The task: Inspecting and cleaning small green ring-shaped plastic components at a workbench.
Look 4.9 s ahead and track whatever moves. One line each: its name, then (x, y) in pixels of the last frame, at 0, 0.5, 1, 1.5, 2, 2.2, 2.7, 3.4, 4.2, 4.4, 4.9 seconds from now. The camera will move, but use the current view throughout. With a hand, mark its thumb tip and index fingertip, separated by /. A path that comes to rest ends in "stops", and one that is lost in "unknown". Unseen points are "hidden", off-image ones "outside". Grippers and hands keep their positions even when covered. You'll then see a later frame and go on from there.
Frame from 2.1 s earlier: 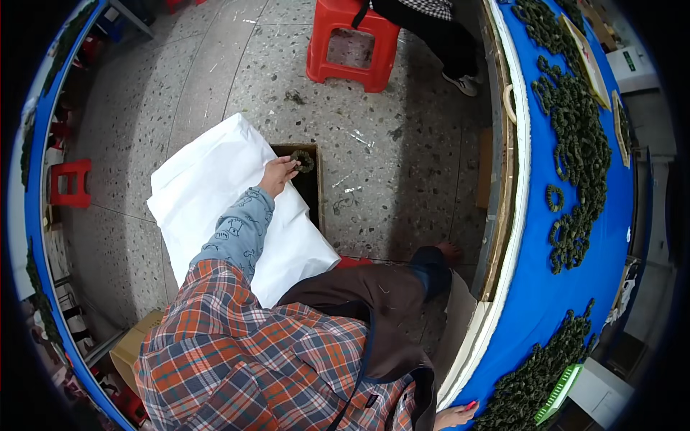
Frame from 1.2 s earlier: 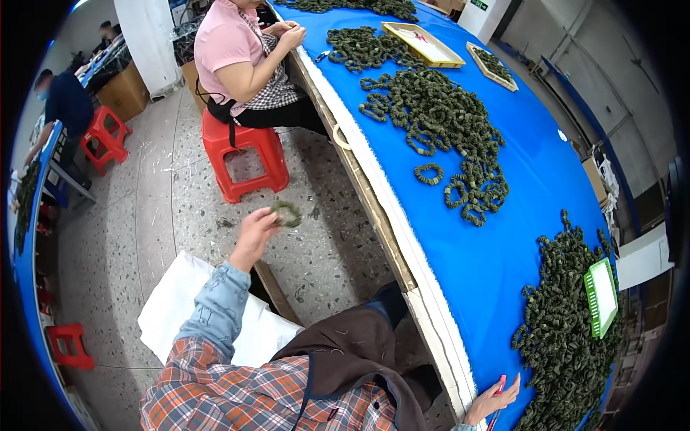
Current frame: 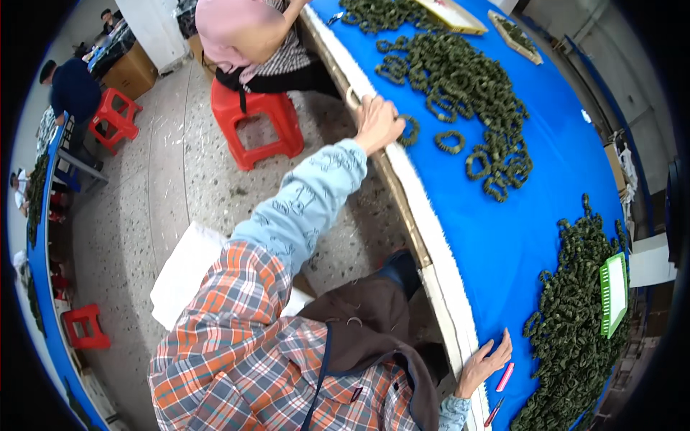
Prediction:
dark green fabric scrunchie: (406, 130) (261, 244) hidden hidden hidden hidden hidden hidden hidden hidden hidden
dark green fabric scrunchie: hidden hidden (534, 325) (525, 328) (500, 342) (497, 338) (484, 393) (481, 402) (475, 410) (474, 410) (466, 421)
pink lighter: (505, 377) (505, 377) (509, 377) (505, 385) (525, 400) stops
red thread snips: (493, 414) (493, 414) (493, 414) (493, 414) (493, 414) (493, 414) (493, 414) (478, 413) (468, 421) (466, 422) (472, 421)
left hand: (400, 124)/(389, 119) (242, 257)/(240, 254) (441, 328)/(442, 328) (515, 329)/(521, 325) (502, 333)/(506, 327) (499, 328)/(503, 322) (485, 382)/(487, 384) (472, 393)/(480, 392) (464, 400)/(472, 400) (463, 401)/(471, 400) (462, 406)/(468, 408)
right hand: (492, 343)/(506, 329) (494, 347)/(505, 331) (500, 383)/(516, 377) (500, 384)/(508, 381) (511, 393)/(524, 391) (499, 367)/(513, 364) (488, 383)/(492, 378) (480, 413)/(488, 408) (465, 414)/(476, 412) (463, 414)/(475, 413) (469, 420)/(474, 415)

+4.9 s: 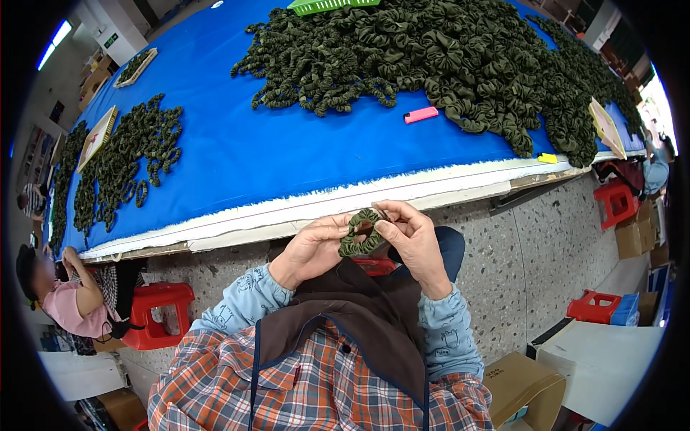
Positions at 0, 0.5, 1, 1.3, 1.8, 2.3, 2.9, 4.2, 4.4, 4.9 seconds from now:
dark green fabric scrunchie: (362, 233) (367, 238) (367, 241) (370, 238) (367, 223) (344, 189) (417, 241) (435, 255) (431, 255) (403, 253)
pink lighter: (420, 114) (420, 114) (420, 114) (420, 114) (420, 114) (422, 115) (445, 251) (448, 249) (445, 246) (431, 238)
red thread snips: (384, 217) (387, 216) (392, 216) (397, 215) (398, 181) (398, 153) stops
left hand: (348, 231)/(363, 219) (355, 235)/(360, 222) (358, 235)/(365, 228) (357, 235)/(365, 225) (363, 221)/(369, 214) (339, 189)/(344, 180) (407, 243)/(412, 234) (418, 245)/(428, 248) (416, 246)/(425, 248) (394, 245)/(401, 246)
right hand: (381, 220)/(378, 211) (378, 229)/(372, 232) (383, 225)/(377, 228) (387, 226)/(381, 225) (374, 212)/(377, 198) (411, 138)/(410, 127) (456, 230)/(440, 239) (452, 242)/(443, 244) (438, 245)/(437, 253) (418, 241)/(418, 245)

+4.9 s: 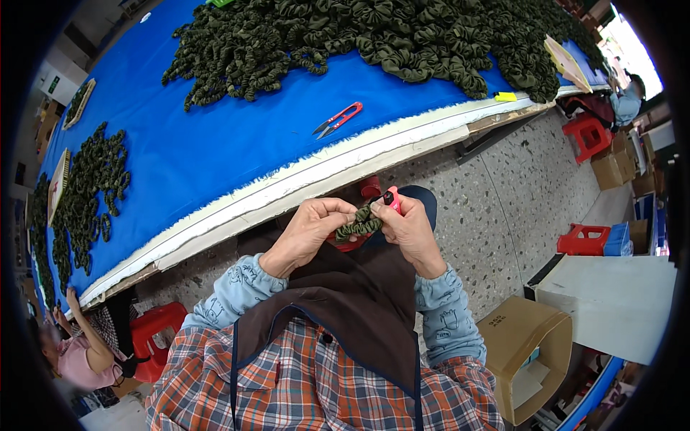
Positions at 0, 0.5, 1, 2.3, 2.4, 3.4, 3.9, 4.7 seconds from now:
dark green fabric scrunchie: (359, 224) (336, 205) (300, 205) (302, 195) (301, 194) (259, 189) (129, 171) hidden
pink lighter: (392, 200) (392, 160) (400, 97) stops
left hand: (350, 217)/(358, 216) (327, 201)/(334, 200) (297, 188)/(303, 189) (290, 199)/(275, 166) (287, 198)/(272, 165) (248, 206)/(244, 201) (134, 188)/(121, 181) (195, 137)/(193, 126)
right hand: (375, 207)/(376, 211) (371, 163)/(372, 166) (314, 191)/(303, 184) (314, 184)/(305, 170) (313, 187)/(304, 174) (354, 134)/(345, 112) (340, 122)/(334, 112) (321, 115)/(325, 102)

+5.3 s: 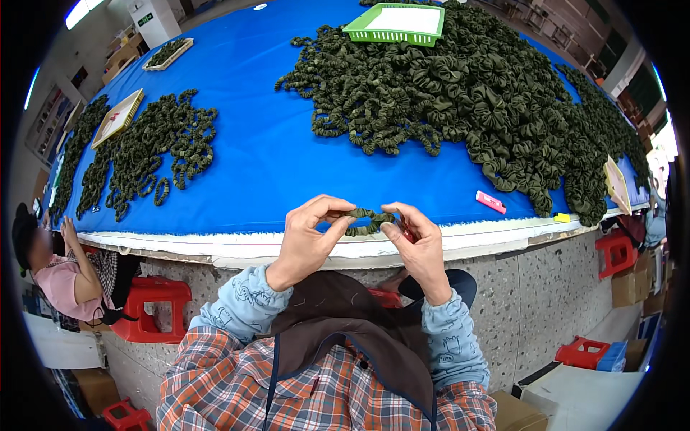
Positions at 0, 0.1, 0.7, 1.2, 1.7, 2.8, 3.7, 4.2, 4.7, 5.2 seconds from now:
dark green fabric scrunchie: (363, 222) (367, 220) (389, 235) (389, 259) (394, 263) (394, 260) (395, 262) (397, 249) (408, 244) (407, 246)
red thread snips: (404, 230) (404, 228) (411, 252) (423, 249) (431, 264) (421, 262) (421, 262) (439, 265) (429, 269) (432, 270)
left hand: (354, 228)/(352, 214) (349, 224)/(350, 216) (369, 243)/(372, 239) (384, 253)/(388, 251) (392, 258)/(394, 252) (392, 252)/(395, 249) (394, 256)/(397, 252) (394, 254)/(398, 250) (393, 260)/(397, 262) (393, 262)/(396, 266)
right hand: (381, 228)/(383, 217) (388, 231)/(392, 221) (395, 249)/(401, 237) (402, 255)/(399, 251) (408, 253)/(410, 248) (408, 262)/(415, 247) (410, 265)/(419, 249) (421, 266)/(429, 250) (415, 272)/(422, 255) (414, 271)/(420, 256)

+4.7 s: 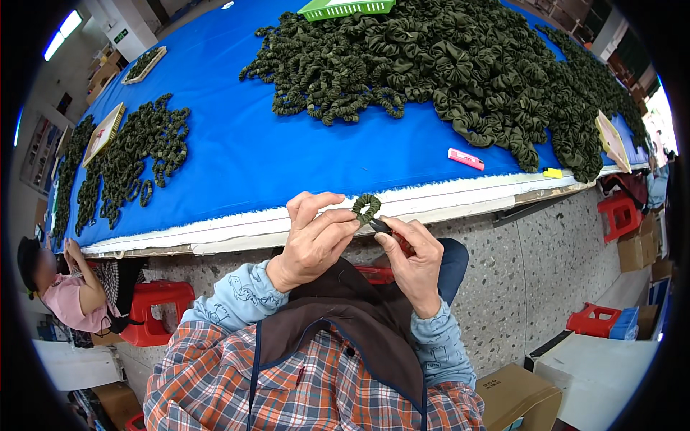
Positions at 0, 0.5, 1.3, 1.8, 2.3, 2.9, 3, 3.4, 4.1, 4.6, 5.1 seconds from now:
dark green fabric scrunchie: (365, 208) (365, 210) (368, 215) (364, 209) (362, 215) (310, 231) (302, 231) (280, 220) (293, 219) (313, 227) (319, 236)
red thread snips: (390, 233) (395, 233) (386, 239) (387, 234) (387, 229) (332, 198) (324, 198) (299, 220) (343, 204) (344, 210) (368, 214)
left hand: (352, 226)/(355, 228) (353, 228)/(354, 231) (353, 230)/(354, 233) (350, 226)/(349, 230) (347, 223)/(348, 220) (295, 227)/(301, 220) (291, 230)/(297, 225) (271, 220)/(275, 215) (281, 223)/(285, 216) (297, 228)/(301, 221) (304, 235)/(306, 229)

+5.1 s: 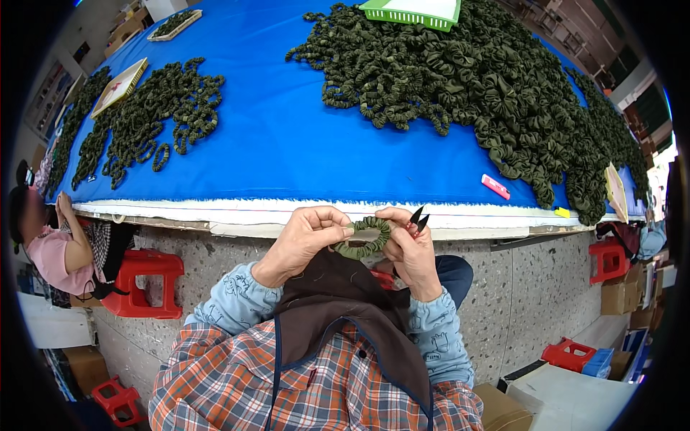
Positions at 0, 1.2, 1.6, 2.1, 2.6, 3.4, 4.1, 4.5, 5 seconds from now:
dark green fabric scrunchie: (363, 237) (370, 232) (370, 234) (364, 214) hidden hidden hidden hidden hidden
dark green fabric scrunchie: hidden hidden hidden hidden hidden (364, 162) (378, 180) (379, 185) (385, 199)
red thread snips: (416, 223) (412, 221) (414, 231) (454, 223) (432, 211) (417, 189) (414, 198) (429, 204) (412, 201)
left hand: (347, 233)/(351, 228) (372, 220)/(379, 218) (371, 223)/(381, 221) (357, 211)/(365, 204) (286, 107)/(285, 96) (351, 174)/(350, 158) (368, 197)/(362, 177) (371, 199)/(363, 180) (380, 212)/(367, 188)
right hand: (382, 234)/(382, 208) (388, 224)/(389, 221) (384, 223)/(390, 216) (438, 222)/(431, 218) (417, 208)/(412, 203) (390, 184)/(400, 158) (401, 197)/(412, 174) (411, 202)/(424, 179) (405, 209)/(415, 185)

